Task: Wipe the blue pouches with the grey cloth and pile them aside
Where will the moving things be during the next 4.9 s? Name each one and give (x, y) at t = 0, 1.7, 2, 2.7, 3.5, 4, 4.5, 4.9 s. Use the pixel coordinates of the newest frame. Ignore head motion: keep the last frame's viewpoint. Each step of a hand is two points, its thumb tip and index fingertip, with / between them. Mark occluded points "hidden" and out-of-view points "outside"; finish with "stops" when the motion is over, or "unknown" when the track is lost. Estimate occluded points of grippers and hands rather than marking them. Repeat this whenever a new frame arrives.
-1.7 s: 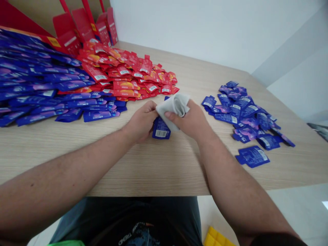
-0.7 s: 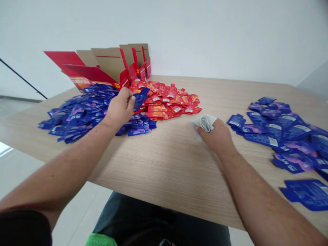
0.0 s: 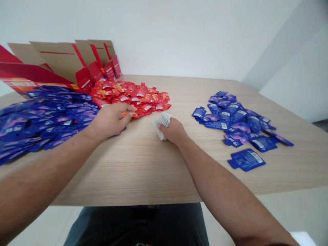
grey cloth: (163, 124) (159, 131) (171, 118) (158, 136) (156, 141) (156, 141) (168, 122) (167, 125)
blue pouch: (199, 113) (163, 108) (153, 132) (150, 138) (154, 130) (154, 130) (155, 139) (155, 142)
left hand: (131, 114)/(134, 112) (161, 99)/(158, 104) (151, 122)/(149, 126) (152, 128)/(149, 129) (153, 128)/(150, 128) (152, 128)/(149, 128) (155, 129)/(150, 129) (157, 130)/(152, 130)
right hand: (159, 125)/(163, 123) (158, 122)/(159, 122) (165, 118)/(167, 118) (155, 138)/(157, 135) (156, 144)/(156, 139) (156, 146)/(155, 141) (161, 129)/(164, 124) (161, 127)/(166, 121)

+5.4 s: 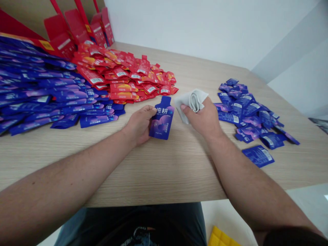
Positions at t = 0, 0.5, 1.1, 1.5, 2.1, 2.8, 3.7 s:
grey cloth: (192, 103) (174, 116) (179, 110) (180, 111) (170, 122) (184, 107) (183, 110)
blue pouch: (162, 120) (158, 124) (168, 124) (169, 136) (166, 123) (169, 130) hidden
left hand: (157, 111)/(155, 111) (166, 116)/(161, 112) (166, 115)/(160, 119) (167, 124)/(160, 127) (160, 116)/(156, 118) (165, 120)/(159, 121) unknown
right hand: (179, 109)/(183, 104) (165, 121)/(169, 113) (171, 114)/(176, 108) (173, 112)/(177, 106) (167, 127)/(169, 122) (178, 111)/(182, 105) (177, 111)/(181, 109)

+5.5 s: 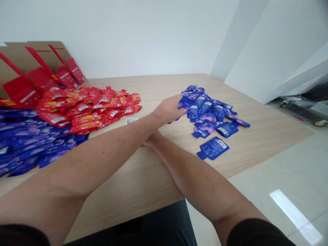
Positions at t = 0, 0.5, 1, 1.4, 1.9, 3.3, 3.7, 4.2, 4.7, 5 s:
grey cloth: hidden (147, 119) (128, 136) (135, 128) (138, 124) (126, 136) (119, 155) (139, 120) (142, 115) (125, 139)
blue pouch: (182, 105) (101, 123) (106, 131) (109, 129) (119, 137) (118, 139) (118, 135) (122, 143) (123, 144) (123, 149)
left hand: (181, 109)/(182, 105) (98, 115)/(97, 117) (105, 129)/(98, 130) (109, 131)/(102, 127) (109, 130)/(120, 133) (114, 130)/(122, 131) (113, 130)/(123, 130) (117, 133)/(129, 135) (123, 141)/(124, 136) (120, 136)/(122, 135)

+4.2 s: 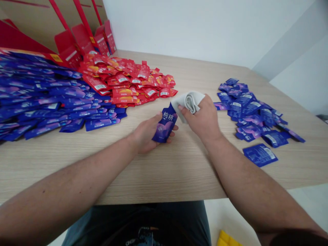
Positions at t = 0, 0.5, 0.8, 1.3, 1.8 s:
grey cloth: (188, 104) (198, 99) (169, 121) (180, 109) (187, 108)
blue pouch: (166, 124) (165, 126) (165, 131) (166, 130) (110, 87)
left hand: (162, 113)/(174, 119) (166, 122)/(168, 118) (164, 116)/(166, 117) (167, 120)/(169, 122) (105, 83)/(110, 84)
right hand: (180, 107)/(183, 102) (186, 102)/(190, 97) (167, 127)/(167, 122) (177, 113)/(181, 110) (181, 109)/(186, 108)

